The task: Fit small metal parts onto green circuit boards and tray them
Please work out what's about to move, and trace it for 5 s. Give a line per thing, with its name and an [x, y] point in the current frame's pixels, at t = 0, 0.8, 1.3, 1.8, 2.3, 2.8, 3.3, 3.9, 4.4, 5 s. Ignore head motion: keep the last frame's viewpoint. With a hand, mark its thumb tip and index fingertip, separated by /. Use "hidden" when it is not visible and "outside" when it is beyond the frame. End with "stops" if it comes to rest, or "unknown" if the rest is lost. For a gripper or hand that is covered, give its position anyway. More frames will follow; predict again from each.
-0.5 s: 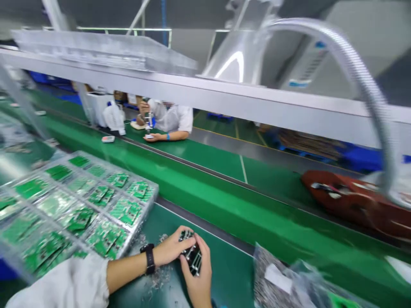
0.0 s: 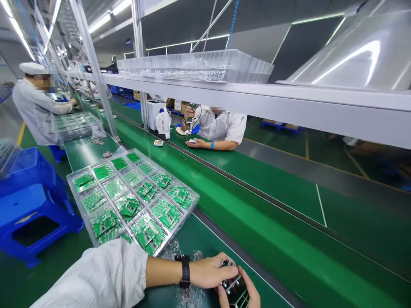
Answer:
stack of green circuit boards: [234, 287] [235, 289] [232, 291] [229, 289] [229, 291] [231, 294] [225, 293] [231, 295] [230, 294] [228, 294]
left hand: [240, 273]/[234, 268] [244, 280]/[232, 267] [239, 275]/[230, 267] [236, 274]/[231, 270] [235, 275]/[229, 272] [232, 271]/[231, 267] [238, 270]/[231, 271] [237, 266]/[238, 277] [238, 269]/[238, 279] [240, 279]/[235, 270]

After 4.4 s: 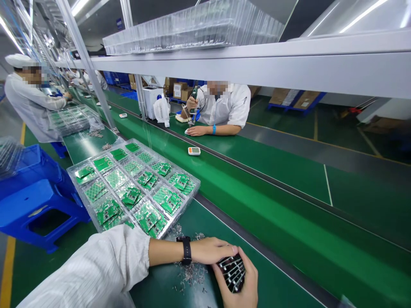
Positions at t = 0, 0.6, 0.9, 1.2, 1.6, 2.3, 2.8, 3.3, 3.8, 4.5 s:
stack of green circuit boards: [232, 270] [230, 271] [230, 271] [228, 275] [232, 276] [228, 277] [225, 274] [233, 267] [228, 261] [210, 213]
left hand: [240, 248]/[240, 257] [242, 257]/[237, 249] [237, 244]/[237, 247] [243, 264]/[241, 257] [246, 289]/[246, 263] [246, 293]/[243, 275] [242, 289]/[242, 262] [248, 276]/[241, 254] [241, 253]/[235, 239] [215, 202]/[211, 195]
right hand: [218, 261]/[237, 246] [217, 263]/[238, 246] [216, 264]/[238, 248] [212, 264]/[237, 249] [213, 267]/[240, 254] [212, 272]/[239, 255] [211, 266]/[234, 249] [219, 262]/[241, 248] [214, 257]/[239, 240] [202, 216]/[213, 196]

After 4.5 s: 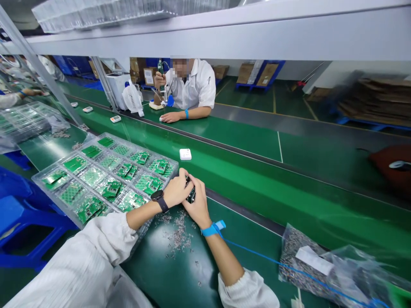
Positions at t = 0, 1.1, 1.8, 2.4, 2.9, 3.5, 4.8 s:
stack of green circuit boards: [189, 190] [187, 188] [184, 188] [180, 187] [185, 188] [187, 185] [179, 183]
left hand: [192, 180]/[189, 175] [187, 184]/[194, 174] [182, 182]/[190, 174] [180, 183]/[188, 178] [190, 183]/[193, 181] [186, 181]/[192, 179] [204, 191]/[206, 192]
right hand: [183, 194]/[189, 175] [182, 191]/[192, 170] [178, 192]/[189, 169] [177, 192]/[188, 169] [181, 190]/[192, 168] [184, 187]/[196, 168] [201, 222]/[203, 222]

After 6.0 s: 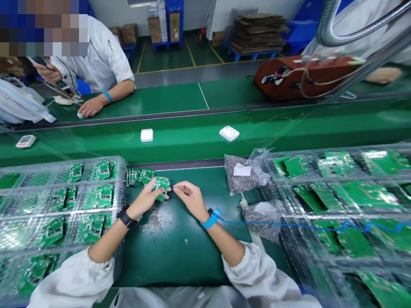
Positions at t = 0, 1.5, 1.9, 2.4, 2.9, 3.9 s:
green circuit board: [162, 187] [171, 191] [169, 194] [164, 192] [161, 189] [170, 195]
left hand: [167, 186]/[167, 182] [174, 198]/[180, 186] [172, 196]/[179, 188] [174, 195]/[171, 194] [173, 190]/[169, 192] [176, 197]/[179, 195]
right hand: [174, 188]/[174, 188] [176, 190]/[183, 193] [174, 191]/[180, 193] [176, 230]/[177, 228] [179, 207]/[178, 209] [177, 198]/[180, 196]

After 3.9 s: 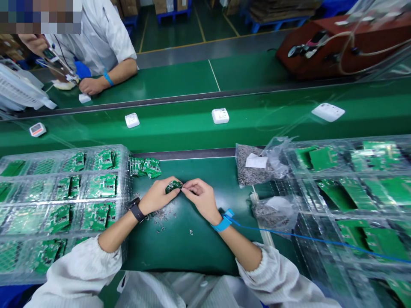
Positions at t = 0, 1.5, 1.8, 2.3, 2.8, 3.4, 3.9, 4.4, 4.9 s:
green circuit board: [174, 186] [175, 188] [175, 189] [175, 186] [176, 187] [184, 176] [199, 167] stops
green circuit board: hidden hidden hidden hidden hidden hidden [154, 165] [158, 165] [165, 170]
left hand: [180, 189]/[183, 186] [181, 190]/[185, 189] [181, 191]/[187, 191] [179, 188]/[181, 183] [178, 190]/[180, 187] [167, 176]/[169, 171] [157, 171]/[157, 165] [157, 169]/[165, 163] [165, 173]/[158, 162]
right hand: [182, 189]/[185, 188] [182, 190]/[188, 192] [181, 191]/[188, 193] [182, 188]/[183, 185] [181, 188]/[183, 187] [193, 178]/[196, 179] [184, 188]/[183, 187] [170, 190]/[171, 193] [177, 184]/[173, 181]

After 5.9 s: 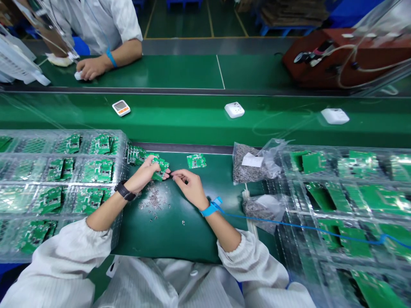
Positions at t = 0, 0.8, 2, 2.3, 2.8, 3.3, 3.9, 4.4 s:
green circuit board: [160, 169] [161, 174] [170, 172] [173, 174] [174, 178] [167, 173] [166, 177] [165, 176]
left hand: [163, 168]/[160, 162] [173, 174]/[167, 169] [174, 175]/[182, 166] [170, 180]/[182, 165] [170, 182]/[183, 169] [165, 174]/[174, 167] [171, 177]/[172, 175] [170, 176]/[172, 174]
right hand: [174, 176]/[170, 176] [174, 176]/[172, 177] [178, 173]/[185, 175] [179, 173]/[185, 174] [178, 175]/[184, 179] [172, 182]/[176, 183] [170, 205]/[171, 209] [170, 198]/[171, 203]

